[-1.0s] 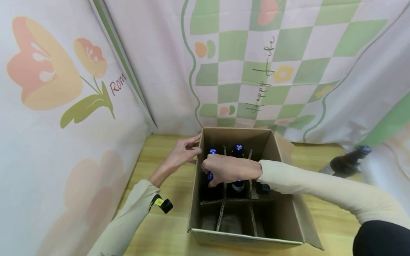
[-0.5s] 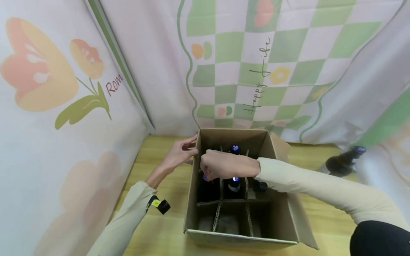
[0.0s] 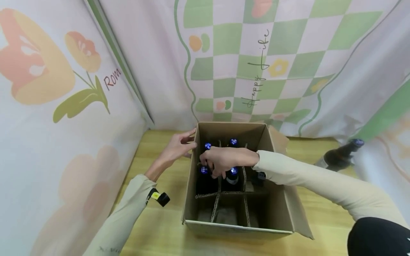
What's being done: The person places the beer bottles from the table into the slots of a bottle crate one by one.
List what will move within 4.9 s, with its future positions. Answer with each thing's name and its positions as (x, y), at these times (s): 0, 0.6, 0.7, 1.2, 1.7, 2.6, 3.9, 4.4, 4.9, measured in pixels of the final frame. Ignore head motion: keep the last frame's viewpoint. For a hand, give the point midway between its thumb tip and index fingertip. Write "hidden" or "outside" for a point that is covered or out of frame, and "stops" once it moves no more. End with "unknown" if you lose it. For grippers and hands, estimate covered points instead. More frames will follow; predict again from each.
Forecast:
dark beer bottle with blue cap: (337, 158) (337, 158) (337, 158) (337, 158) (337, 158) (337, 158) (333, 150) (327, 157) (325, 157)
right hand: (217, 172) (218, 167) (220, 163) (242, 142) (279, 115) (361, 125) (351, 133) (343, 137) (340, 132)

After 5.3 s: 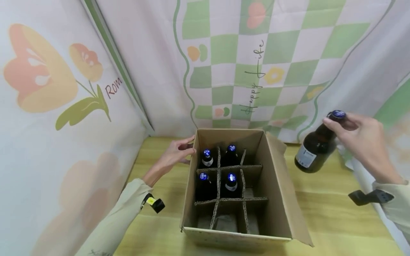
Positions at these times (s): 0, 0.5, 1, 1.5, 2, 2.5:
dark beer bottle with blue cap: (317, 146) (293, 149) (264, 177) (236, 209) (224, 209) (225, 217)
right hand: (335, 122) (302, 134) (280, 148) (236, 192) (222, 198) (235, 212)

